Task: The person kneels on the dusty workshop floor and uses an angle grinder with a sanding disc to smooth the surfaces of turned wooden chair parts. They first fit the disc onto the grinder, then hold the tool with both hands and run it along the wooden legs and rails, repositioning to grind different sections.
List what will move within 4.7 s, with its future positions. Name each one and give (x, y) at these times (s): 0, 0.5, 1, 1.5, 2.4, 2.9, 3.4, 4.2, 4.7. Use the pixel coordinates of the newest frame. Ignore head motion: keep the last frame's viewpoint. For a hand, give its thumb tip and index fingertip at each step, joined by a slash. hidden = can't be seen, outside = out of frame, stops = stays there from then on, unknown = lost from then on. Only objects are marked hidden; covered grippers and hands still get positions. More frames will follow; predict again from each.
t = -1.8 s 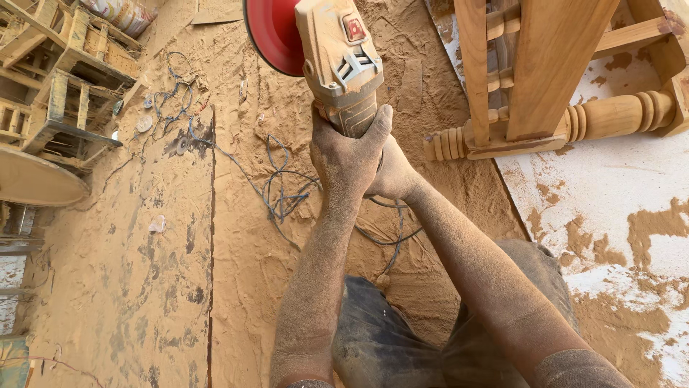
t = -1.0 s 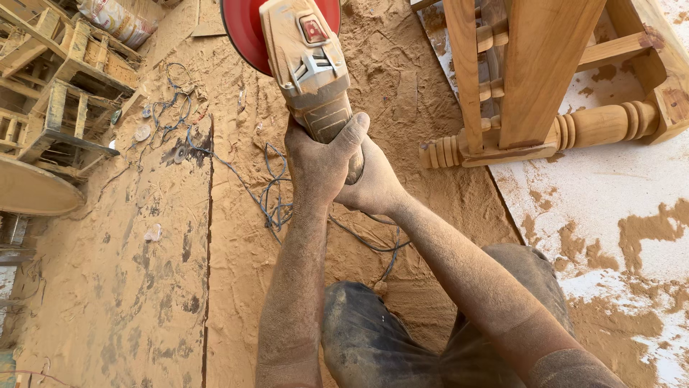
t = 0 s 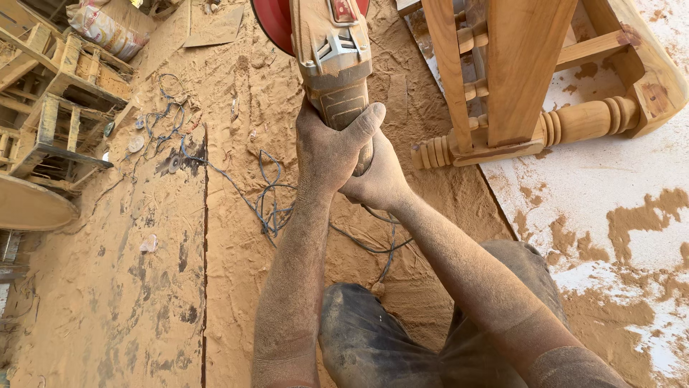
angle grinder with red sanding disc: (333, 56) (340, 53) (362, 74) (343, 79) (357, 76) (336, 54) (335, 55) (331, 97) (398, 78)
left hand: (378, 110)/(345, 83) (386, 104)/(341, 77) (405, 121)/(351, 98) (389, 127)/(341, 98) (395, 123)/(349, 92) (384, 109)/(348, 82) (384, 109)/(354, 85) (372, 142)/(345, 117) (437, 130)/(430, 111)
right hand: (323, 176)/(338, 114) (334, 179)/(341, 137) (343, 188)/(347, 131) (333, 191)/(335, 139) (336, 186)/(342, 131) (328, 172)/(345, 108) (326, 174)/(345, 110) (326, 188)/(340, 138) (396, 185)/(413, 132)

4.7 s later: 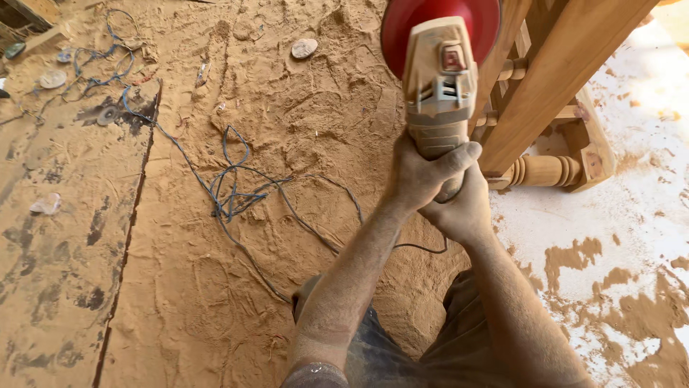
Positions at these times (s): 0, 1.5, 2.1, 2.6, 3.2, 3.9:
angle grinder with red sanding disc: (440, 91) (600, 32) (619, 23) (609, 39) (601, 29) (573, 35)
left hand: (472, 148)/(458, 130) (682, 86)/(651, 68) outside/(672, 63) (665, 114)/(651, 101) (662, 88)/(666, 82) (626, 103)/(641, 97)
right hand: (408, 192)/(435, 146) (523, 173)/(554, 141) (547, 177)/(571, 146) (561, 199)/(609, 170) (545, 176)/(601, 125) (545, 193)/(617, 142)

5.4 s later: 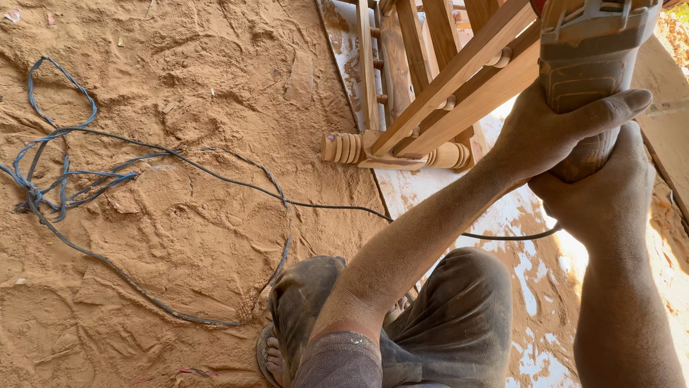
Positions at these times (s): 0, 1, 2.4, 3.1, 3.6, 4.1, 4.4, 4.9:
angle grinder with red sanding disc: (592, 43) (604, 33) (651, 18) (643, 18) (643, 18) (653, 8) (655, 7) (643, 9)
left hand: (630, 110)/(613, 103) (650, 100)/(632, 103) outside/(674, 76) outside/(672, 79) outside/(666, 79) outside/(683, 61) outside/(682, 60) outside/(675, 66)
right hand: (528, 167)/(584, 126) (549, 164)/(613, 131) (573, 157)/(622, 118) (575, 162)/(619, 118) (572, 163)/(632, 124) (579, 150)/(639, 104) (580, 149)/(631, 117) (578, 155)/(629, 109)

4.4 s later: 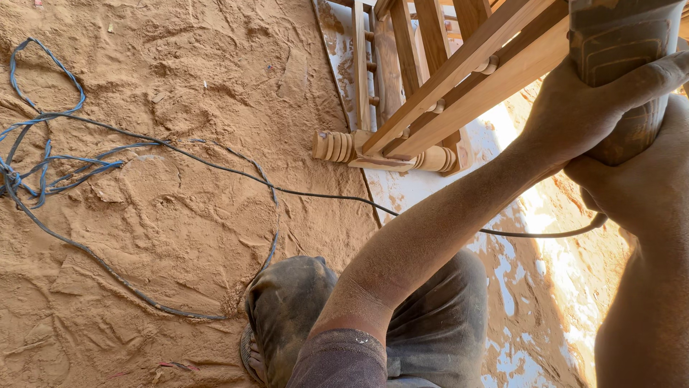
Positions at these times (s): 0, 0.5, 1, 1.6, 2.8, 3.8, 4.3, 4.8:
angle grinder with red sanding disc: (624, 32) (614, 34) (567, 46) (601, 41) (593, 48) (613, 28) (591, 31) (584, 36)
left hand: (672, 80)/(646, 81) (665, 84)/(639, 86) (610, 107)/(600, 111) (638, 108)/(622, 104) (641, 114)/(613, 114) (664, 70)/(631, 66) (648, 80)/(622, 79) (636, 95)/(615, 98)
right hand: (556, 157)/(601, 130) (554, 163)/(600, 123) (533, 176)/(589, 139) (542, 172)/(598, 144) (540, 179)/(587, 144) (552, 156)/(589, 124) (538, 166)/(581, 127) (541, 174)/(585, 142)

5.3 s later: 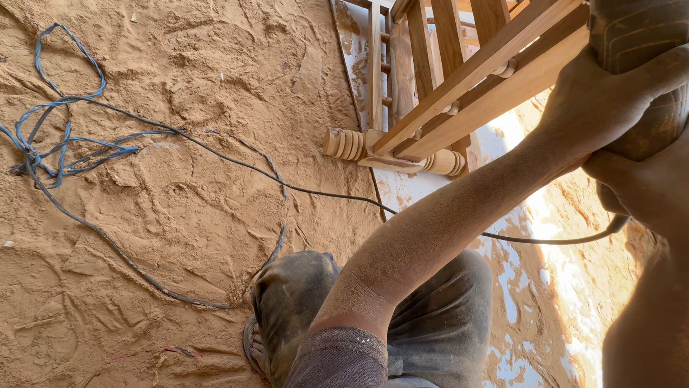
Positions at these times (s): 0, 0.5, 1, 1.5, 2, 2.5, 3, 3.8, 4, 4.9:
angle grinder with red sanding disc: (639, 30) (645, 31) (609, 42) (541, 71) (482, 57) (420, 4) (429, 1) (408, 26) (402, 36) (382, 36)
left hand: outside/(650, 59) outside/(657, 52) (659, 86)/(640, 84) (586, 124)/(572, 127) (499, 131)/(455, 86) (439, 75)/(398, 33) (449, 74)/(409, 31) (430, 99)/(383, 47) (425, 104)/(380, 59) (407, 107)/(359, 60)
right hand: (579, 155)/(597, 147) (588, 160)/(594, 156) (561, 170)/(585, 156) (513, 194)/(548, 160) (399, 176)/(415, 135) (354, 132)/(368, 73) (366, 132)/(372, 69) (358, 156)/(351, 108) (354, 161)/(348, 111) (338, 159)/(336, 104)

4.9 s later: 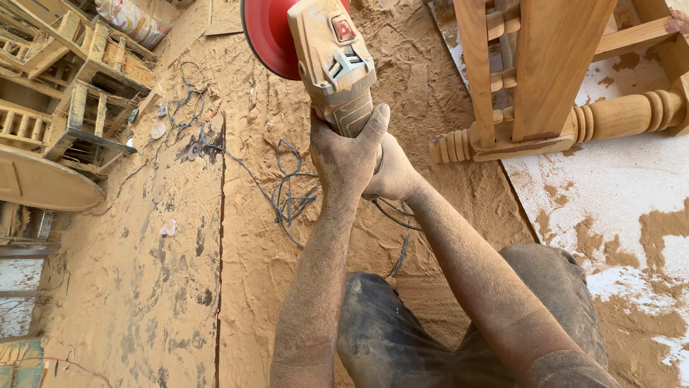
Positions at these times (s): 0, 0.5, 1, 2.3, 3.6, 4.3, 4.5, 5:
angle grinder with red sanding disc: (336, 67) (347, 70) (372, 79) (358, 83) (320, 84) (287, 57) stops
left hand: (387, 110)/(335, 94) (399, 106)/(344, 91) (412, 114)/(356, 104) (402, 119)/(349, 106) (363, 128)/(357, 116) (338, 105)/(331, 93) (340, 105)/(332, 92) (340, 102)/(325, 86)
right hand: (342, 184)/(340, 135) (354, 181)/(350, 126) (362, 181)/(358, 121) (356, 185)/(353, 138) (333, 179)/(359, 135) (315, 170)/(342, 114) (316, 169)/(343, 114) (316, 165)/(342, 108)

